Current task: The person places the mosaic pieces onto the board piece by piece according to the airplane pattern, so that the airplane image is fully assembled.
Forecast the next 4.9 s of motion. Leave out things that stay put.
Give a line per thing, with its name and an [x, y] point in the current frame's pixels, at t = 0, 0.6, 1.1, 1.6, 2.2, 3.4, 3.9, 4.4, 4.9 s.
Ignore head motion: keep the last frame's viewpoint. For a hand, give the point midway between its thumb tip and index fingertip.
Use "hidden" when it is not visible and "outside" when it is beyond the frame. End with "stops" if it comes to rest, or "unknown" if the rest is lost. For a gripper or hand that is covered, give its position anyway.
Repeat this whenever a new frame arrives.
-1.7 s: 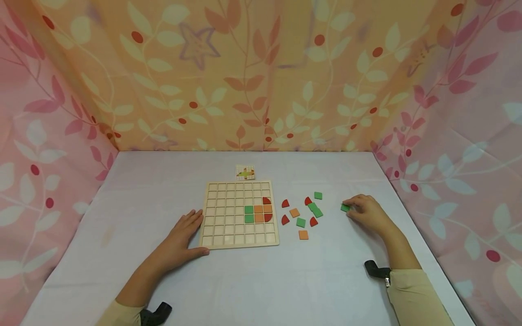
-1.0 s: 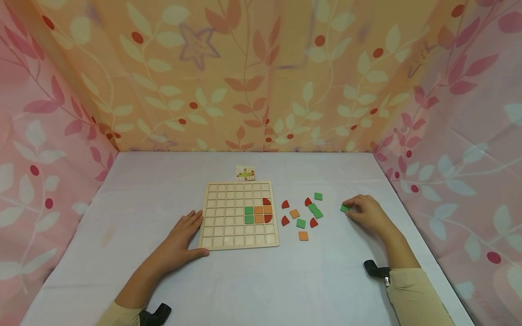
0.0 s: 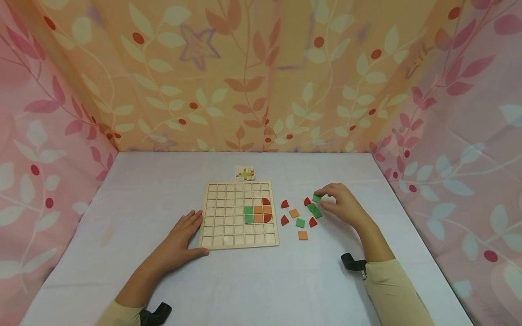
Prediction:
green square tile: [316, 199] [294, 196] [278, 197] [260, 200] [245, 205] [239, 211] stops
right hand: [317, 199] [294, 198] [276, 198] [258, 200] [242, 205] [236, 211] [236, 212] [234, 207] [250, 197]

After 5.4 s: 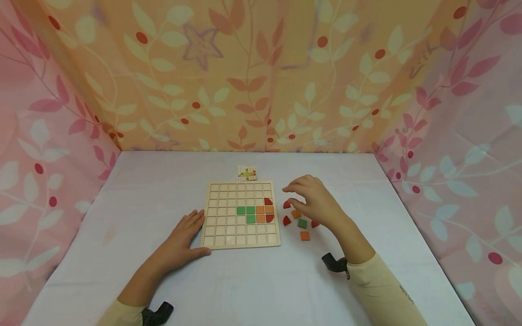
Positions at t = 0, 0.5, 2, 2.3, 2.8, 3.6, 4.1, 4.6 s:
green square tile: [303, 224] [303, 224] [303, 224] [303, 224] [303, 223] [304, 221] [304, 213] [292, 204]
right hand: [285, 198] [305, 209] [305, 225] [304, 225] [304, 225] [306, 223] [306, 216] [293, 205]

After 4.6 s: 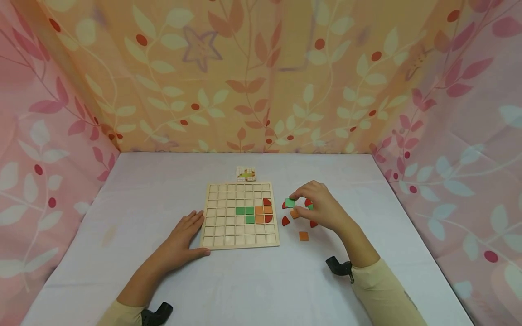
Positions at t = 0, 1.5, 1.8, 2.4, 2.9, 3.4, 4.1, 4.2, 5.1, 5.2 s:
green square tile: [290, 204] [240, 216] stops
right hand: [292, 205] [241, 217] [240, 220] [239, 221] [238, 221] [238, 221] [249, 205] [255, 201] [295, 190] [300, 190]

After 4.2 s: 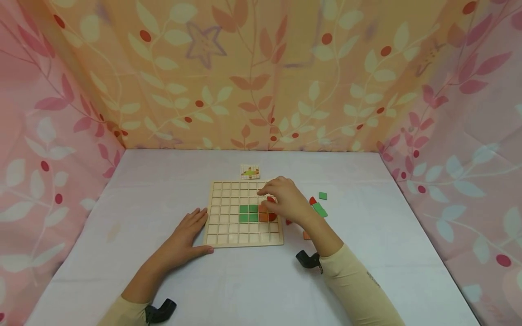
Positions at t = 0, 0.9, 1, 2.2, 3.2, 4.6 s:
right hand: [259, 200] [300, 189] [304, 189] [323, 205] [324, 213] [324, 209]

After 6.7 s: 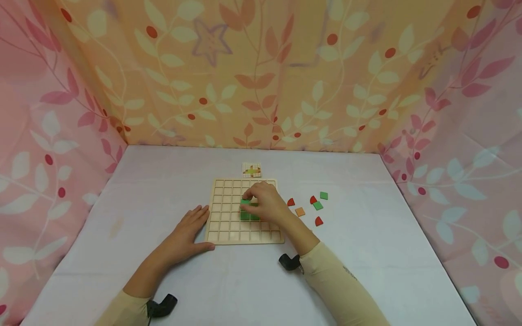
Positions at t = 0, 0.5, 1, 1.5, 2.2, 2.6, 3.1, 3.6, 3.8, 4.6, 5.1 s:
green square tile: [245, 203] [236, 204] stops
right hand: [240, 205] [230, 207] [231, 209] [230, 210] [249, 200] [276, 197] [305, 201] [316, 201] [318, 202] [320, 205] [320, 208]

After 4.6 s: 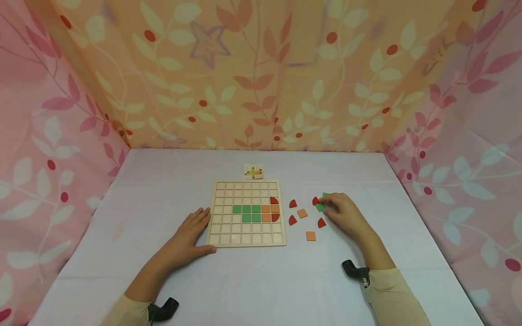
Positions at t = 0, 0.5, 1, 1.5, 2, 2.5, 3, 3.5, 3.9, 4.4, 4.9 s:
green square tile: [321, 207] [320, 208] [321, 208] [317, 203] [305, 200] [286, 198] [265, 201] [245, 209] [237, 215] [236, 218] [236, 219]
right hand: [322, 206] [322, 209] [323, 209] [318, 204] [304, 202] [286, 200] [263, 202] [243, 210] [234, 216] stops

